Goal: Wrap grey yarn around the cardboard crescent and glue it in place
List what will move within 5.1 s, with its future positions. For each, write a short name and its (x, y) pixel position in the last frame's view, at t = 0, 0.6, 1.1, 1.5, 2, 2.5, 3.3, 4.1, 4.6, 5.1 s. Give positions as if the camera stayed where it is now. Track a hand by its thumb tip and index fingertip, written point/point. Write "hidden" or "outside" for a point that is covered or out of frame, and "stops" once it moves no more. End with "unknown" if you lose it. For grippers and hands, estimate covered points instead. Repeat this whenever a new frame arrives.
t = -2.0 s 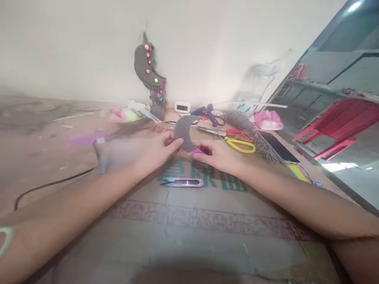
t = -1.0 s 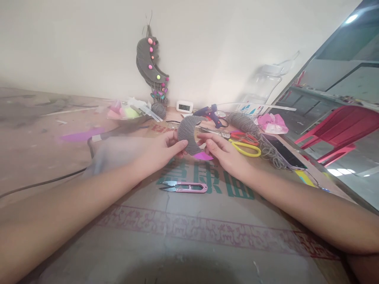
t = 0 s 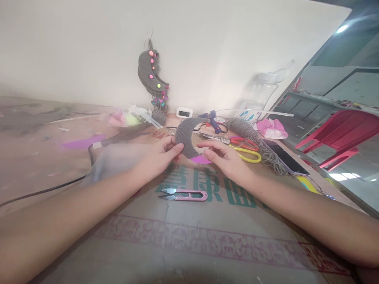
yarn-wrapped cardboard crescent: (184, 138) (185, 140) (184, 139) (185, 139) (182, 141) (179, 140) (174, 135) stops
dark blue hot glue gun: (211, 119) (211, 119) (211, 119) (211, 119) (211, 119) (211, 119) (211, 119) (211, 119) (210, 114) (224, 111)
left hand: (187, 145)/(181, 152) (188, 148)/(185, 155) (187, 145)/(183, 153) (189, 147)/(186, 152) (191, 150)/(189, 145) (188, 147)/(188, 154) (183, 141)/(180, 155) stops
right hand: (204, 150)/(198, 148) (200, 156)/(201, 162) (204, 149)/(199, 151) (200, 157)/(198, 162) (195, 165)/(195, 165) (200, 153)/(196, 159) (203, 157)/(205, 159) unknown

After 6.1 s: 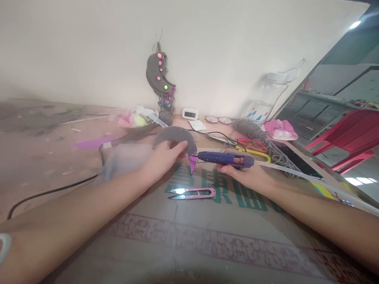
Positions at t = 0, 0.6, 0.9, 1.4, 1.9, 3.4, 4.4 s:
dark blue hot glue gun: (227, 159) (225, 160) (225, 160) (224, 160) (224, 160) (228, 155) (220, 114)
right hand: (217, 166)/(222, 168) (216, 167)/(224, 167) (215, 168)/(225, 169) (215, 168)/(225, 169) (215, 166)/(225, 168) (218, 160)/(218, 158) (215, 120)/(218, 120)

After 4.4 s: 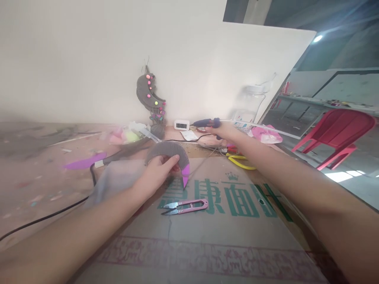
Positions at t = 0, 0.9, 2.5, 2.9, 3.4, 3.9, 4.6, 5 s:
grey yarn skein: (234, 139) (234, 139) (240, 136) (247, 140) (237, 140) stops
right hand: (205, 129)/(208, 129) (211, 146)/(210, 139) (243, 155)/(249, 163) (267, 192)/(237, 178) (235, 150)/(238, 153) (234, 139)/(238, 145) unknown

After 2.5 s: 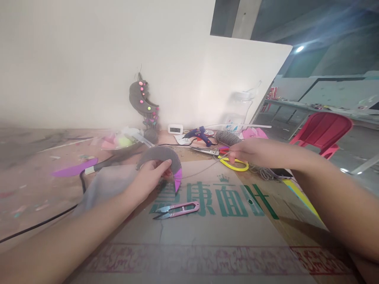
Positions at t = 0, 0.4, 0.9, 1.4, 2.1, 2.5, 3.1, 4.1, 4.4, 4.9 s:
yarn-wrapped cardboard crescent: (165, 155) (165, 155) (165, 155) (165, 155) (165, 155) (165, 152) (169, 157) (169, 158) (170, 159) (173, 161)
left hand: (172, 160)/(170, 173) (172, 161)/(171, 174) (174, 160)/(170, 173) (174, 161)/(170, 174) (173, 162)/(171, 174) (174, 159)/(172, 173) (179, 166)/(175, 179) (179, 165)/(174, 180) (180, 168)/(175, 183) (182, 172)/(177, 186)
right hand: (232, 158)/(238, 165) (249, 192)/(222, 179) (226, 153)/(229, 156) (224, 142)/(228, 148) unknown

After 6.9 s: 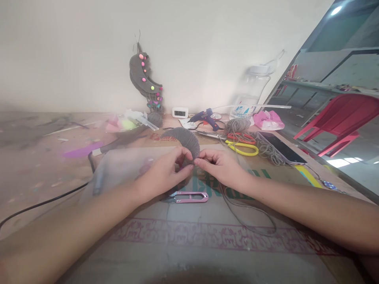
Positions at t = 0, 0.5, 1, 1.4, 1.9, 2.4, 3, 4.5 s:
yarn-wrapped cardboard crescent: (184, 136) (185, 137) (185, 134) (185, 136) (184, 135) (181, 140) (174, 138) (175, 142)
pink thread snips: (186, 197) (186, 197) (186, 197) (186, 197) (186, 197) (186, 197) (186, 197) (200, 163)
left hand: (191, 166)/(190, 162) (192, 166)/(192, 158) (189, 166)/(191, 158) (189, 159)/(188, 155) (189, 158)/(187, 156) (188, 151)/(182, 163) (177, 143)/(176, 157) (183, 148)/(178, 164)
right hand: (194, 161)/(198, 168) (197, 157)/(201, 165) (194, 165)/(200, 167) (195, 162)/(199, 165) (194, 160)/(199, 166) (195, 161)/(197, 168) (198, 170)/(195, 175) (202, 168)/(195, 158)

